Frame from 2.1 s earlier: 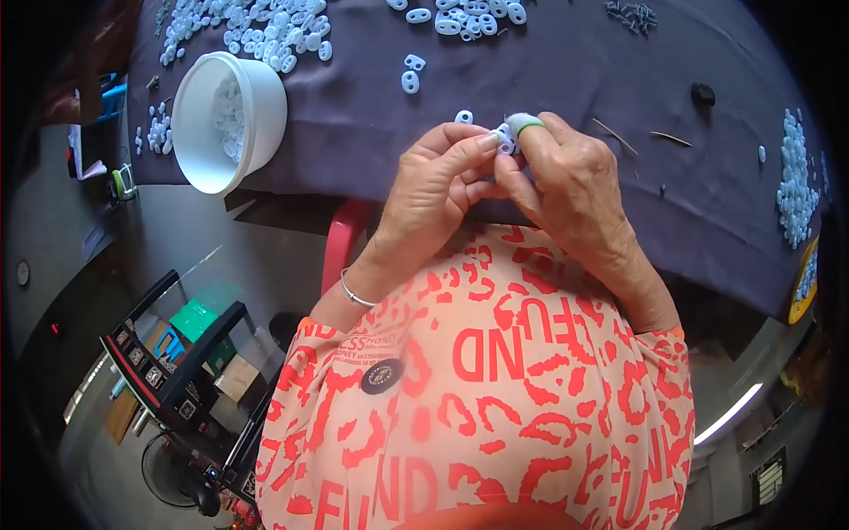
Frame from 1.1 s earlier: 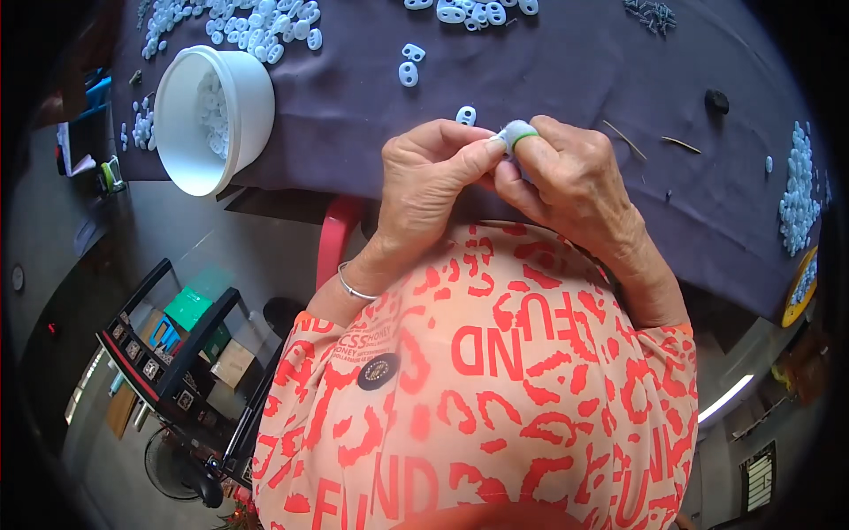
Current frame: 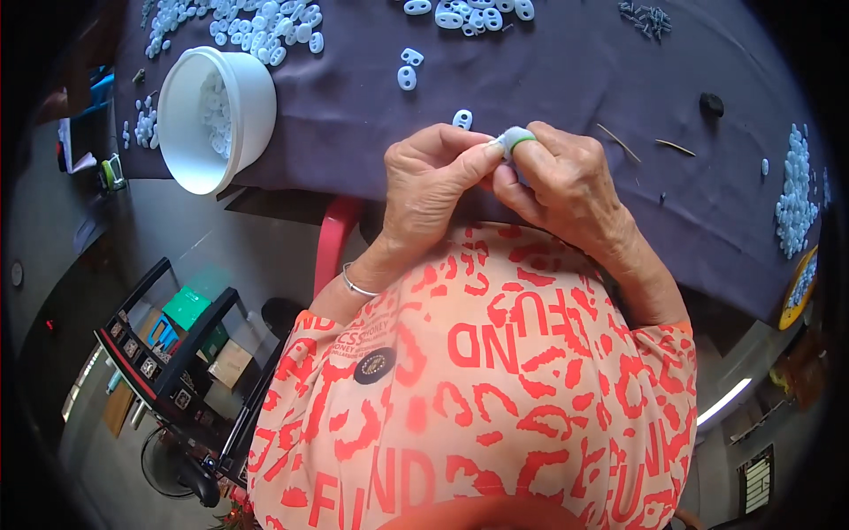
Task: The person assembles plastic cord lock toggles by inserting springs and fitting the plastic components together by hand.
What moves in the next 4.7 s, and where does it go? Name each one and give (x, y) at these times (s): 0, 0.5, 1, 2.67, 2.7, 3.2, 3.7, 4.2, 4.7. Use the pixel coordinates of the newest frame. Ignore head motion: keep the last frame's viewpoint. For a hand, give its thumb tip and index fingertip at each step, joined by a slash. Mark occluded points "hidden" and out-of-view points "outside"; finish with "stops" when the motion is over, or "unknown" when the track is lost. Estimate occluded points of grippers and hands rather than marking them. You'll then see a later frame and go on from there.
white cord lock toggle: (503, 146) (503, 148) (506, 142) (244, 105) (256, 104) (400, 124) (427, 131) (428, 138) (221, 136)
left hand: (487, 146)/(493, 143) (489, 148)/(493, 143) (494, 147)/(496, 140) (226, 114)/(229, 99) (236, 114)/(239, 99) (375, 124)/(385, 116) (394, 133)/(406, 127) (402, 140)/(413, 138) (208, 141)/(203, 134)
right hand: (504, 165)/(526, 164) (503, 166)/(525, 164) (507, 164)/(528, 163) (483, 123)/(479, 98) (480, 123)/(476, 96) (400, 115)/(405, 108) (433, 146)/(440, 120) (436, 150)/(449, 141) (459, 108)/(455, 83)

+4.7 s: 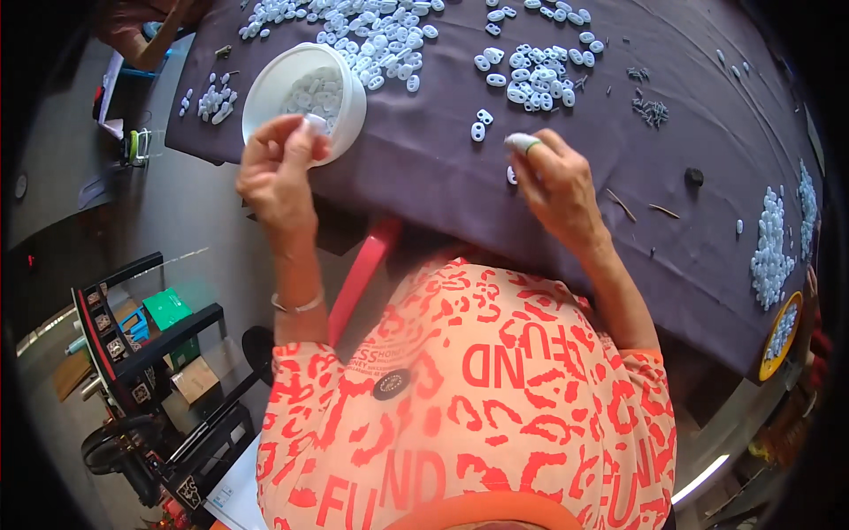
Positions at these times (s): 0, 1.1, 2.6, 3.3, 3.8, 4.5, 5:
white cord lock plunger: (484, 117) hidden (563, 174) (546, 180) (528, 187) (533, 190) (538, 187)
left hand: (305, 124)/(300, 118) (516, 98)/(512, 81) (528, 162)/(525, 150) (500, 183)/(495, 162) (510, 196)/(506, 171) (516, 198)/(512, 174) (517, 196)/(514, 173)
right hand: (508, 163)/(509, 144) (558, 165)/(555, 155) (570, 168)/(566, 165) (550, 186)/(553, 174) (532, 194)/(531, 186) (536, 199)/(539, 193) (541, 193)/(541, 189)

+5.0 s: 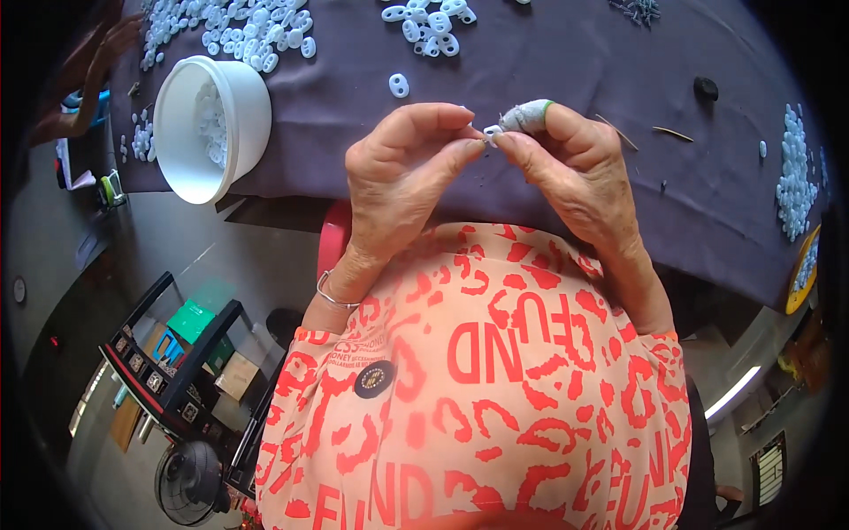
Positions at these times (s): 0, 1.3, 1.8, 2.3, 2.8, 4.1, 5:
white oval cord lock housing: (398, 86) (398, 86) (398, 86) (398, 86) (445, 106) (432, 136) (456, 157)
white cord lock plunger: (492, 134) (492, 124) (500, 136) (510, 116) (516, 131) (518, 141) (489, 150)
small metal spring: (484, 139) (477, 132) (486, 124) (494, 117) (498, 133) (500, 143) (473, 155)
left hand: (472, 146)/(462, 117) (459, 126)/(460, 113) (484, 145)/(487, 145) (403, 93)/(374, 83) (436, 107)/(444, 102) (418, 150)/(398, 136) (458, 158)/(453, 148)
right hand: (501, 138)/(503, 130) (495, 130)/(494, 131) (504, 142)/(501, 141) (512, 127)/(510, 125) (521, 142)/(516, 136) (522, 147)/(519, 143) (497, 153)/(489, 148)

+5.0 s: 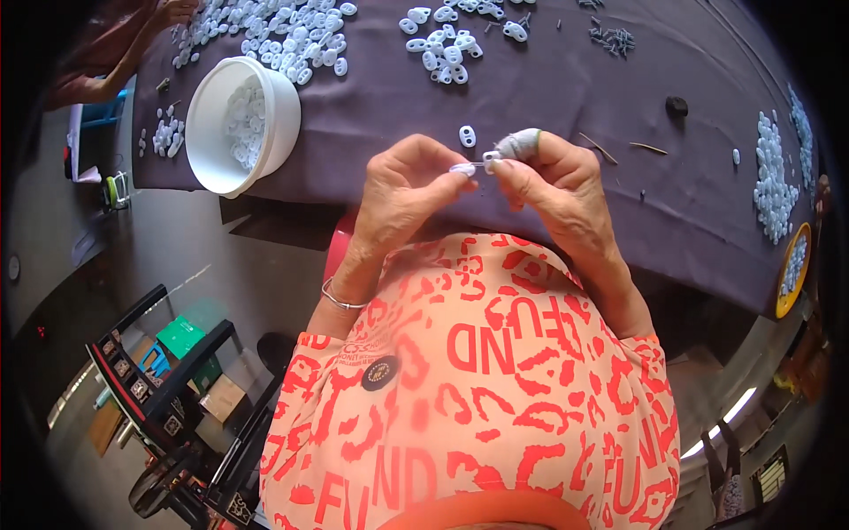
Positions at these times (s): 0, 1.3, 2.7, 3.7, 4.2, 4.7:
white oval cord lock housing: (462, 170) (458, 164) (461, 168) (467, 164) (468, 158) (477, 151)
left hand: (463, 170)/(459, 162) (444, 161)/(451, 150) (453, 166)/(458, 155) (459, 164)/(460, 154) (459, 157)/(461, 150) (454, 147)/(460, 141)
right hand: (498, 160)/(491, 158) (489, 162)/(493, 163) (479, 165)/(481, 170) (484, 160)/(488, 173) (482, 155)/(484, 163) (479, 165)/(494, 151)

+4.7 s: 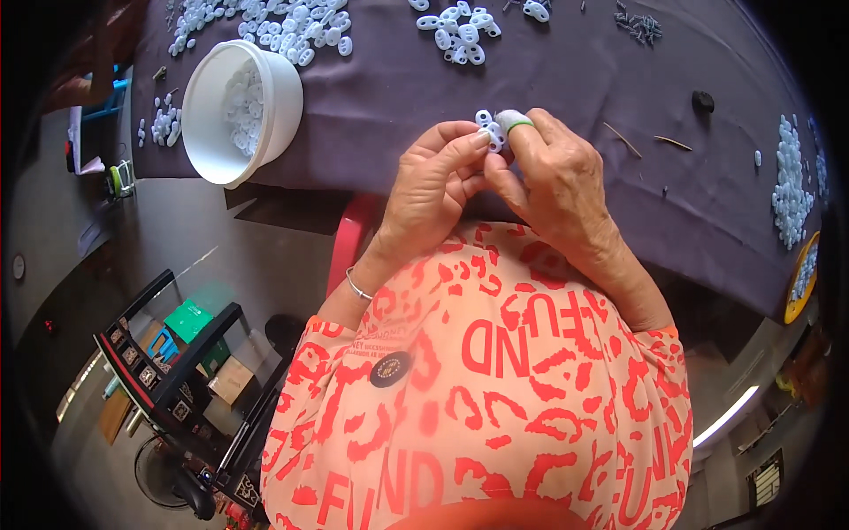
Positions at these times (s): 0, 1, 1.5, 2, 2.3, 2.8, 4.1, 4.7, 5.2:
white oval cord lock housing: (494, 138) (486, 152) (483, 152) (480, 152) (481, 149) (481, 151) (450, 107) (472, 103) (472, 103)
left hand: (469, 133)/(475, 126) (466, 145)/(477, 143) (465, 146)/(473, 143) (463, 144)/(473, 143) (461, 143)/(471, 142) (465, 147)/(474, 145) (445, 113)/(440, 103) (486, 137)/(487, 134) (482, 149)/(482, 144)
right hand: (496, 153)/(512, 138) (490, 160)/(508, 158) (484, 163)/(501, 163) (485, 166)/(499, 169) (480, 160)/(502, 163) (480, 163)/(502, 165) (513, 120)/(511, 127) (507, 126)/(501, 133) (498, 141)/(496, 144)

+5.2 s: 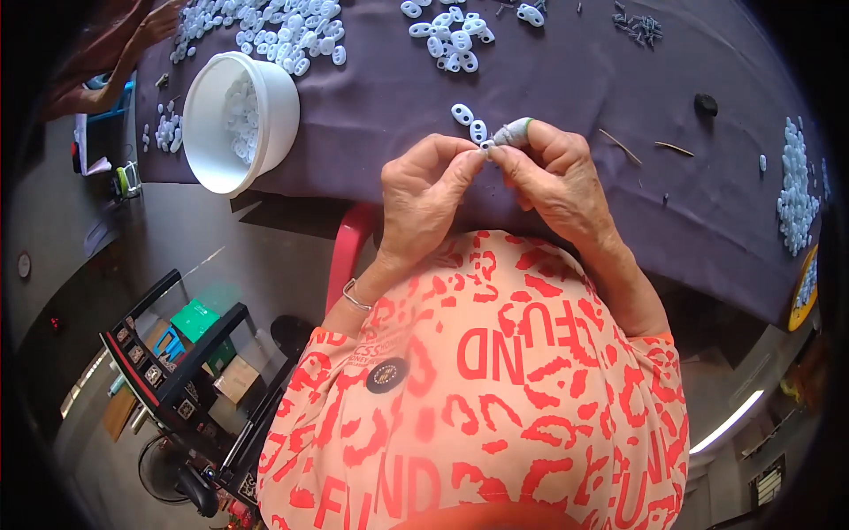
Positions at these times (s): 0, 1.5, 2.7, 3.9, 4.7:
white oval cord lock housing: (478, 131) (485, 149) (488, 152) (487, 143) (492, 157)
left hand: (478, 157)/(479, 152) (467, 145)/(474, 139) (476, 151)/(482, 145) (467, 139)/(474, 136) (472, 151)/(482, 149)
right hand: (494, 149)/(493, 152) (517, 141)/(514, 146) (511, 148)/(508, 160) (497, 159)/(505, 135) (492, 166)/(513, 164)

